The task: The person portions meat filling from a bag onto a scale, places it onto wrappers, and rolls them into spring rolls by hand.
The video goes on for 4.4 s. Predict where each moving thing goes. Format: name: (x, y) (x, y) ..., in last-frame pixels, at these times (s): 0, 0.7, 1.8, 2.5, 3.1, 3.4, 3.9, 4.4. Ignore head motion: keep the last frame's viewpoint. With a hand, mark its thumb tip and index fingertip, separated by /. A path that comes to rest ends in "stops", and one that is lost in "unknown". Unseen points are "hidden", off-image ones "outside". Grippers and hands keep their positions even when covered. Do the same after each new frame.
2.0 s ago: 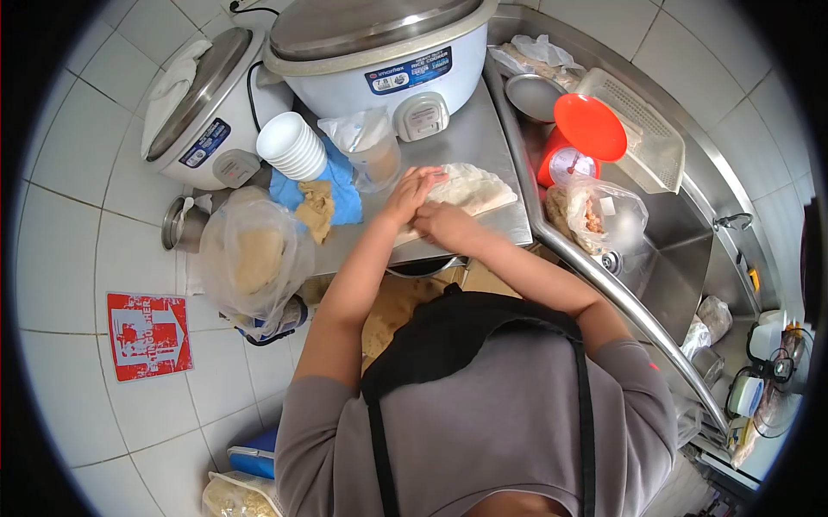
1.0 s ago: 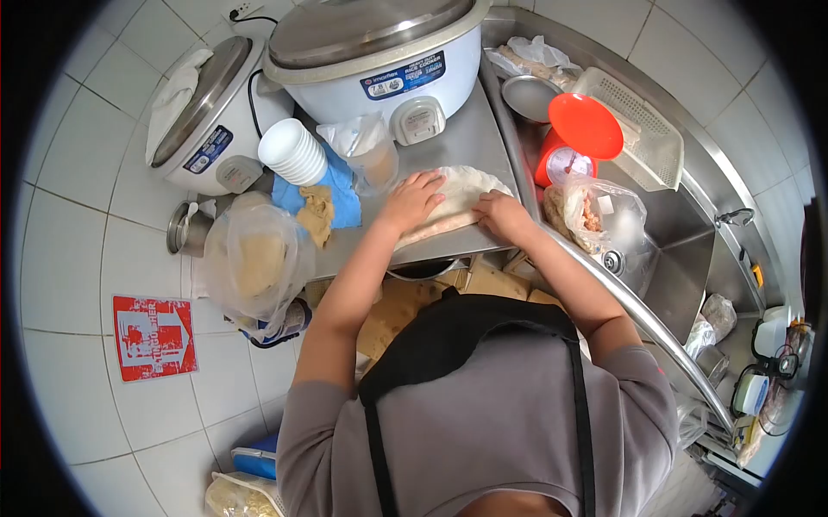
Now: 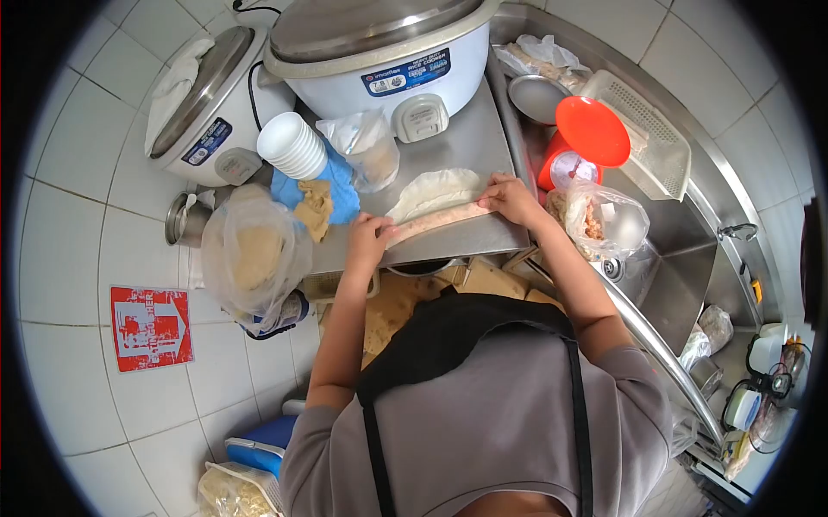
left hand: (391, 230)/(388, 221) (437, 223)/(436, 209) (401, 234)/(392, 218) (402, 233)/(393, 221) (403, 235)/(394, 223) (403, 237)/(395, 226) (403, 236)/(395, 226) (444, 227)/(441, 207)
right hand: (483, 205)/(480, 198) (444, 203)/(437, 198) (508, 102)/(529, 115) (407, 208)/(433, 185) (445, 190)/(471, 182) (443, 189)/(469, 184) (449, 200)/(471, 195) (474, 188)/(482, 187)

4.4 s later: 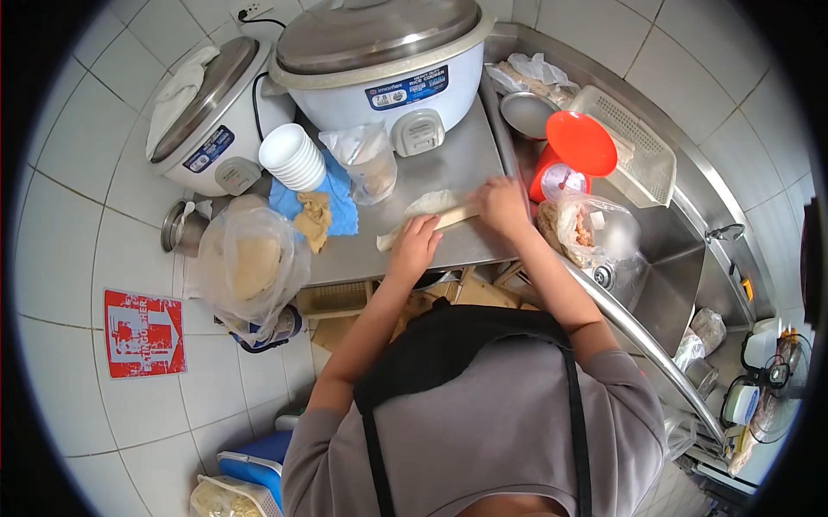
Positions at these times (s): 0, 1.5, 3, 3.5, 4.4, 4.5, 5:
spring roll with meat filling: (444, 216) (434, 199) (414, 220) (399, 226) (387, 177) (410, 174) (435, 181)
left hand: (441, 236)/(438, 218) (445, 207)/(439, 186) (449, 199)/(441, 191) (442, 190)/(426, 190) (261, 150)/(326, 113) (309, 147)/(397, 137) (452, 176)/(457, 179)
right hand: (470, 199)/(477, 199) (475, 206)/(466, 187) (453, 179)/(422, 180) (415, 175)/(408, 170) (445, 221)/(437, 194) (487, 173)/(474, 153) (498, 131)/(481, 93)

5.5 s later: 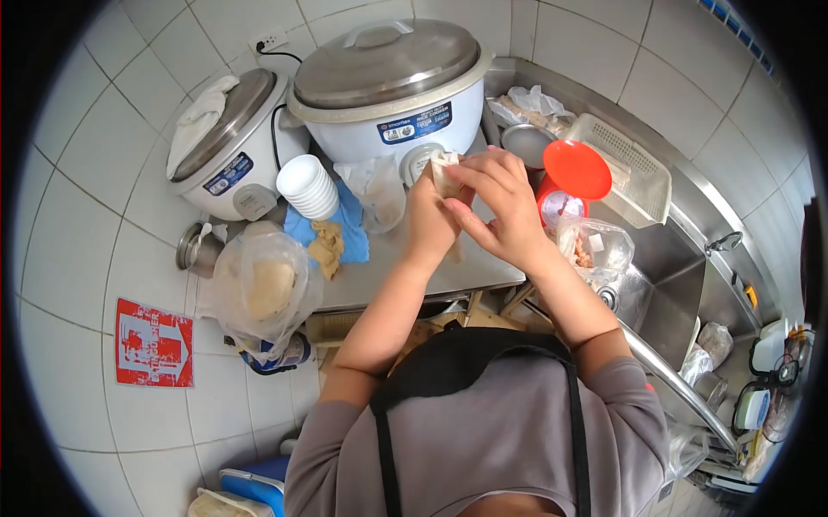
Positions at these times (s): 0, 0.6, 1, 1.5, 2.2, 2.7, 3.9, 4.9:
spring roll with meat filling: (449, 198) (441, 239) (426, 246) (427, 247) (410, 210) (412, 199) (439, 221) (453, 233)
left hand: (471, 172)/(468, 170) (476, 215)/(472, 212) (460, 235)/(457, 224) (462, 218)/(446, 206) (435, 173)/(413, 157) (436, 181)/(410, 163) (364, 195)/(400, 189) (438, 239)/(438, 224)
right hand: (451, 206)/(453, 172) (468, 203)/(442, 194) (460, 209)/(444, 204) (446, 204)/(438, 200) (446, 189)/(414, 188) (436, 198)/(416, 193) (463, 239)/(458, 215) (475, 230)/(466, 218)

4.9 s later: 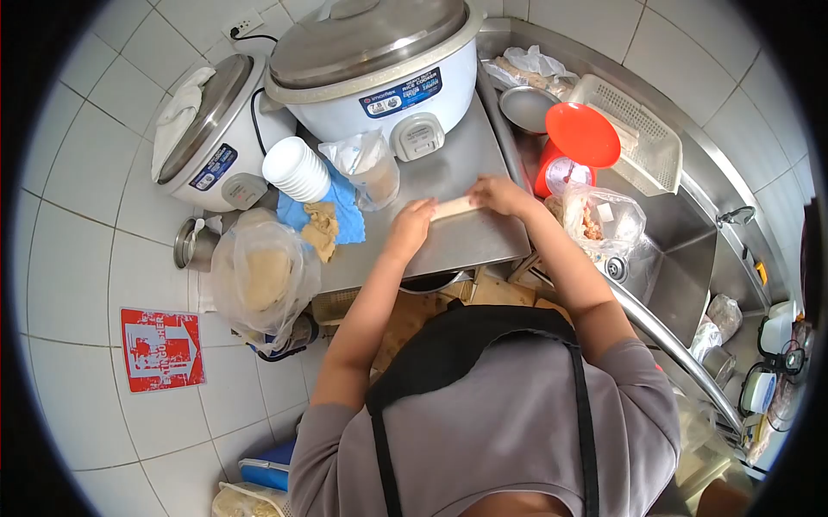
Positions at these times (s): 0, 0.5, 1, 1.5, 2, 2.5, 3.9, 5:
spring roll with meat filling: (452, 207) (447, 189) (462, 191) (654, 128) (615, 122) (611, 121) hidden (612, 120)
left hand: (436, 214)/(435, 198) (441, 215)/(431, 181) (440, 221)/(435, 192) (399, 250)/(395, 236) (411, 284)/(408, 268) (412, 276)/(408, 259) (276, 276)/(269, 270) (240, 267)/(239, 267)
right hand: (475, 202)/(465, 190) (448, 211)/(452, 176) (456, 202)/(456, 189) (656, 117)/(645, 115) (616, 122)/(611, 113) (614, 127)/(605, 110) (729, 144)/(726, 133) (686, 264)/(693, 255)

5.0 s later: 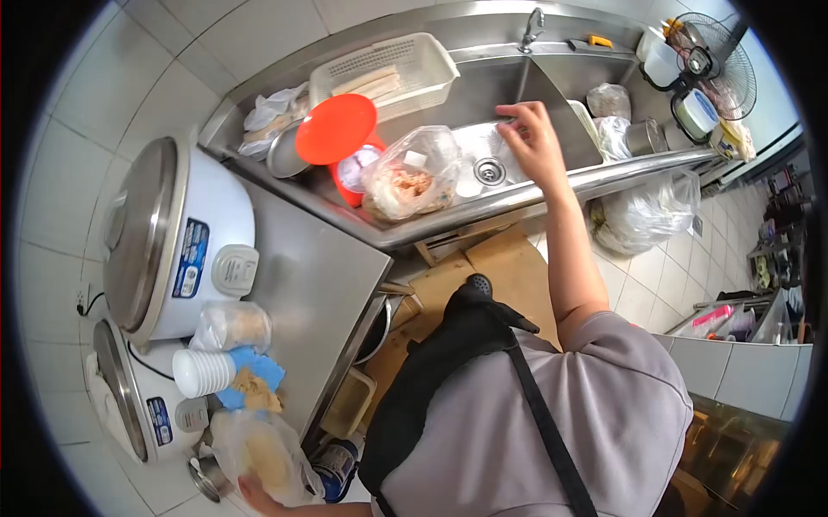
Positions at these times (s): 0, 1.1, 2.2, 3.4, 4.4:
round spring roll wrapper: (265, 459) (252, 499) (274, 387) (327, 304) (309, 287)
left hand: (243, 466)/(243, 465) (232, 483)/(231, 483) (366, 351)/(361, 365) (257, 301)/(262, 281) (310, 320)/(293, 307)
right hand: (502, 124)/(501, 109) (546, 41)/(539, 33) (562, 44)/(557, 46) (363, 246)/(330, 226) (323, 252)/(316, 243)

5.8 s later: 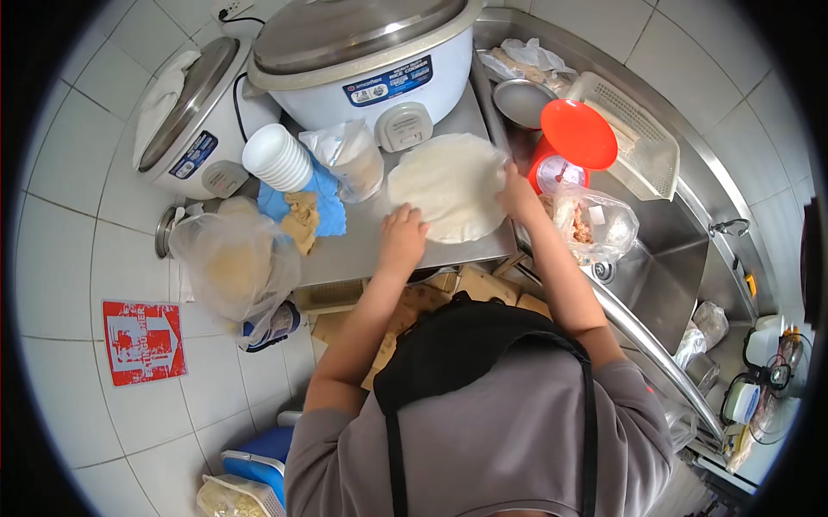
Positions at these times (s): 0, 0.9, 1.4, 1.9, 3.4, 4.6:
portion of meat filling: hidden hidden hidden hidden (608, 222) (575, 124)
left hand: (426, 227)/(418, 212) (589, 242)/(588, 243) (563, 261)/(571, 256) (555, 266)/(565, 260) (568, 223)/(559, 205) (546, 232)/(542, 213)
right hand: (503, 189)/(507, 167) (575, 233)/(569, 214) (584, 260)/(576, 236) (570, 235)/(568, 224) (604, 242)/(598, 216) (582, 143)/(593, 128)

